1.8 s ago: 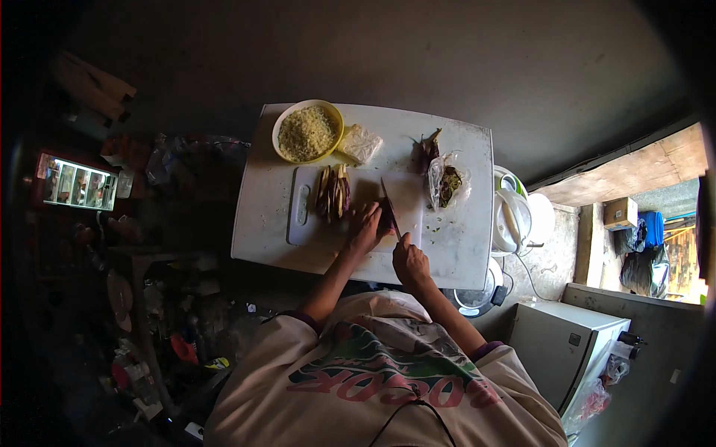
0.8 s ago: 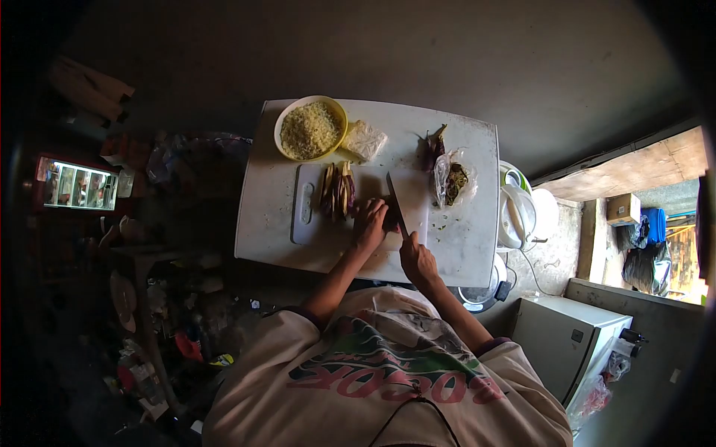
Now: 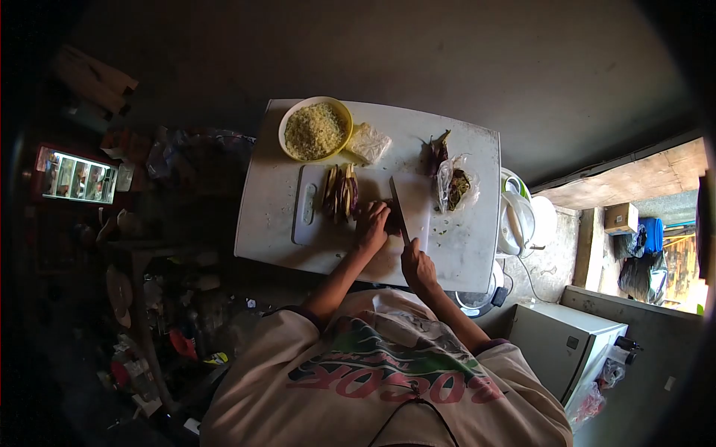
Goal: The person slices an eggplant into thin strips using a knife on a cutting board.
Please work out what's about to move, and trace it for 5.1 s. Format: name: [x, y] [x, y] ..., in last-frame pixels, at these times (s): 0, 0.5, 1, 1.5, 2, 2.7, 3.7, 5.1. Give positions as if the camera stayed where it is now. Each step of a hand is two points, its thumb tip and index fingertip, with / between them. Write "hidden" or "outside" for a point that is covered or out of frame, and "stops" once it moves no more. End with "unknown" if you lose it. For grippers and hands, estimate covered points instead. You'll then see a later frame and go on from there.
kitchen knife: [402, 218] [401, 220] [404, 228] [402, 226] [400, 220] [399, 215] [398, 202] [396, 209]
right hand: [407, 250]/[414, 249] [406, 252]/[414, 250] [408, 262]/[418, 253] [405, 259]/[414, 249] [403, 252]/[413, 243] [404, 245]/[411, 243] [408, 231]/[415, 229] [402, 242]/[410, 236]

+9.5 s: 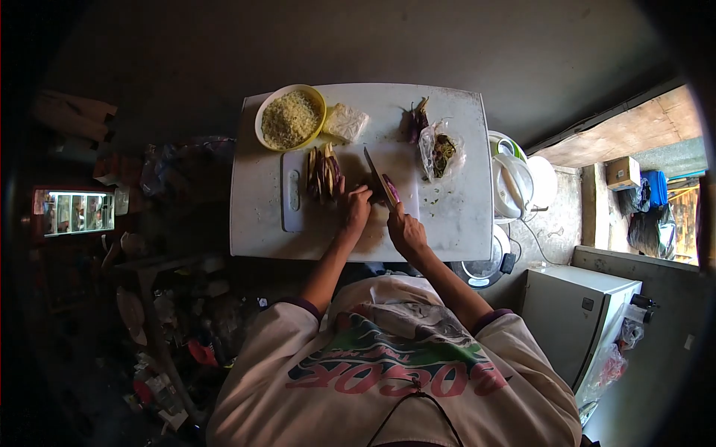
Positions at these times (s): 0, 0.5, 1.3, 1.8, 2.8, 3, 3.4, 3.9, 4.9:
kitchen knife: [380, 187] [379, 182] [380, 185] [380, 188] [382, 185] [394, 188] [386, 209] [377, 197] [392, 209]
right hand: [392, 217]/[399, 206] [390, 213]/[396, 203] [392, 220]/[399, 207] [391, 216]/[398, 209] [394, 214]/[403, 210] [404, 219]/[413, 216] [401, 238]/[408, 233] [388, 224]/[395, 222] [402, 242]/[410, 239]

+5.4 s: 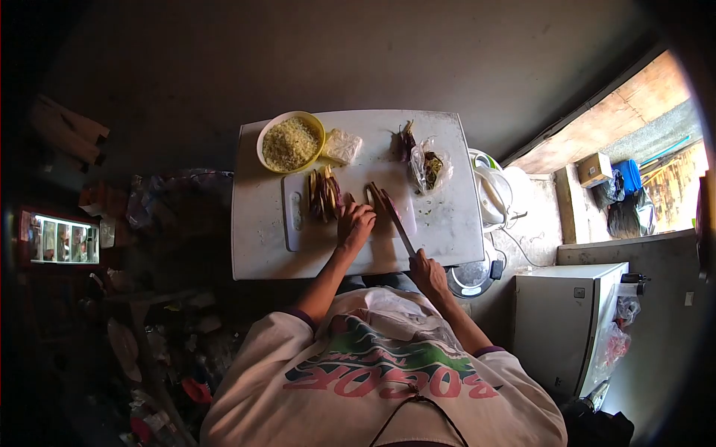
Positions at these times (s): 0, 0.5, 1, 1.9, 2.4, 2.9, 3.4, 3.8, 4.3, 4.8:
kitchen knife: [398, 226] [357, 214] [357, 213] [406, 216] [395, 213] [397, 218] [394, 213] [385, 199] [392, 210] [392, 211]
large purple eggplant piece: [375, 201] [346, 195] [339, 197] hidden hidden hidden hidden hidden hidden hidden
left hand: [374, 220]/[375, 215] [355, 213]/[354, 210] [349, 222]/[347, 219] [397, 221]/[387, 192] [375, 218]/[374, 197] [373, 215]/[371, 199] [370, 216]/[372, 200] [375, 218]/[374, 200] stops
right hand: [411, 261]/[419, 257] [364, 244]/[371, 243] [366, 239]/[374, 239] [415, 243]/[423, 241] [409, 240]/[416, 237] [409, 244]/[416, 235] [406, 240]/[413, 237] [396, 225]/[404, 226] [404, 235]/[411, 234] [403, 235]/[409, 233]

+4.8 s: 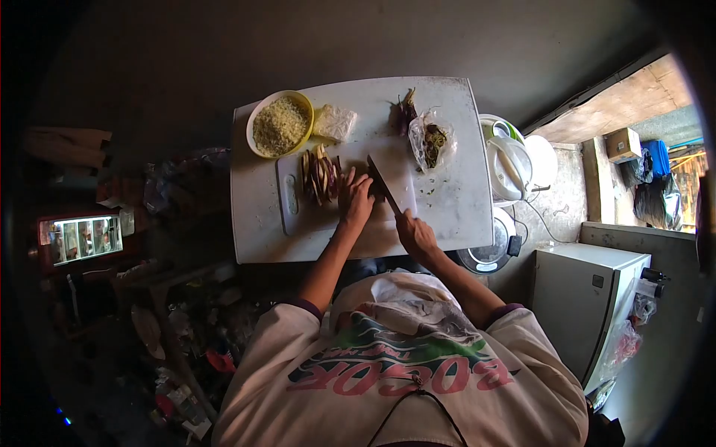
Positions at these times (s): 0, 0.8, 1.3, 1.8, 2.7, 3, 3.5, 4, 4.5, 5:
left hand: [372, 197]/[370, 179] [373, 198]/[370, 181] [369, 196]/[369, 181] [361, 194]/[368, 184] [362, 195]/[366, 189] [377, 195]/[368, 191] stops

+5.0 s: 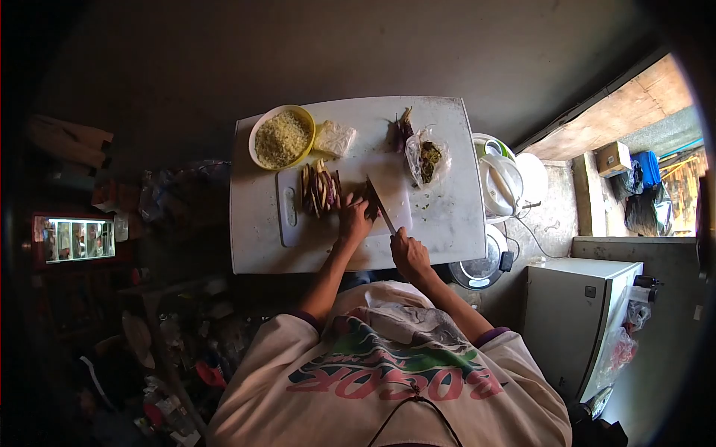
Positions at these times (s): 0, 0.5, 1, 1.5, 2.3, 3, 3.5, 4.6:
kitchen knife: [384, 211] [380, 203] [377, 198] [374, 192] [379, 204] [392, 198] [384, 211] [380, 205]
left hand: [374, 210]/[370, 206] [364, 217]/[366, 204] [363, 214]/[367, 204] [367, 211]/[367, 206] [367, 210]/[366, 206] [372, 199]/[367, 186] [364, 209]/[366, 197] [364, 211]/[367, 205]
right hand: [394, 240]/[402, 235] [388, 232]/[397, 226] [386, 225]/[395, 226] [382, 218]/[388, 219] [389, 231]/[397, 233] [402, 227]/[411, 226] [397, 239]/[405, 237] [390, 231]/[398, 231]

